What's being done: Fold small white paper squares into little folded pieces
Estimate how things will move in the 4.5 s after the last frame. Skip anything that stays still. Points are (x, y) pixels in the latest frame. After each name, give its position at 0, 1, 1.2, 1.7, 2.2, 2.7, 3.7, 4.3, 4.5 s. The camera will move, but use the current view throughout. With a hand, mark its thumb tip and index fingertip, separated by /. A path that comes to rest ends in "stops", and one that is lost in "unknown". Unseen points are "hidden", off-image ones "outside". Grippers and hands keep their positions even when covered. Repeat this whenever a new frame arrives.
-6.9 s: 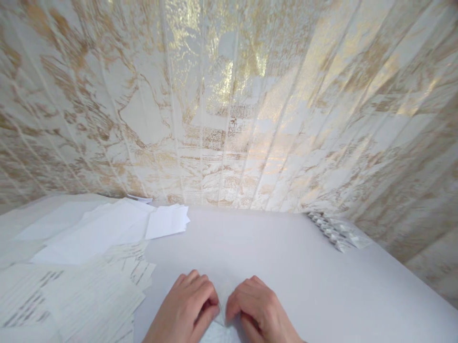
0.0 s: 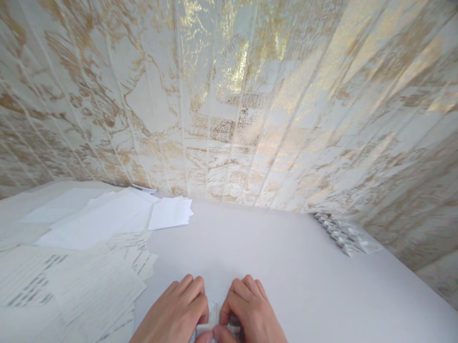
small white printed paper square: (215, 321) (213, 324) (216, 323) (227, 320) (220, 309) (216, 301) (214, 301) (222, 300) (221, 300)
left hand: (204, 330)/(202, 333) (183, 337)/(210, 310) (181, 341)/(217, 302) (214, 324)/(208, 324) (199, 319)/(206, 323) (203, 298)/(203, 310) (198, 294)/(208, 303) (204, 300)/(208, 314) (201, 296)/(204, 317)
right hand: (219, 330)/(223, 324) (244, 331)/(224, 312) (254, 331)/(227, 308) (215, 336)/(227, 324) (235, 303)/(233, 318) (233, 299)/(232, 305) (219, 315)/(214, 316) (237, 305)/(234, 315) (237, 304)/(234, 317)

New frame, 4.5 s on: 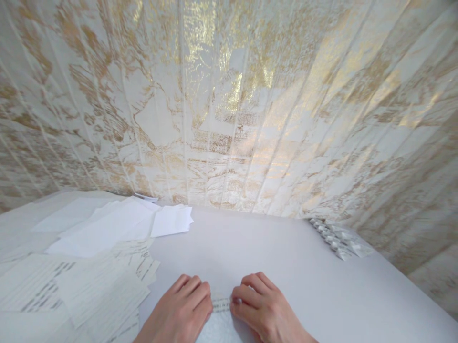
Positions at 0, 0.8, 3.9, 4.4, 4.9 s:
small white printed paper square: (221, 303) (219, 302) hidden hidden outside
right hand: (236, 305)/(233, 319) (230, 307)/(221, 314) unknown

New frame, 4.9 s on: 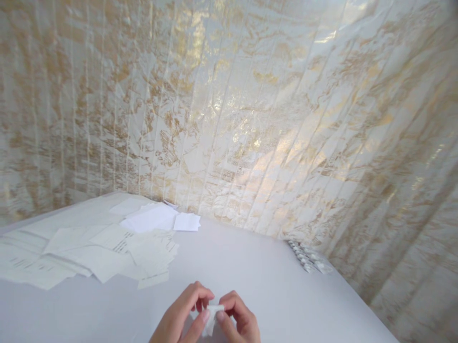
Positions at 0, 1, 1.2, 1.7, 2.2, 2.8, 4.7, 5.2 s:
left hand: (211, 311)/(212, 310) (214, 303)/(202, 317) (213, 301)/(202, 317) (210, 295)/(202, 318) (211, 295)/(201, 317) (215, 301)/(207, 324) (208, 321)/(203, 327) (211, 317)/(204, 333)
right hand: (221, 314)/(217, 319) (219, 312)/(217, 311) (215, 323)/(208, 323) (218, 323)/(211, 321) (215, 330)/(205, 327) (213, 326)/(216, 302) (213, 318)/(217, 314) (211, 319)/(214, 311)

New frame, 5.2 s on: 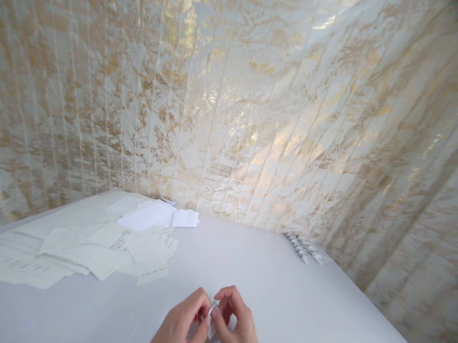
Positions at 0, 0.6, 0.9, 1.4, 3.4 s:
right hand: (211, 311)/(213, 303) (215, 305)/(215, 312) (220, 305)/(216, 295) (213, 306)/(215, 310) (213, 295)/(219, 317)

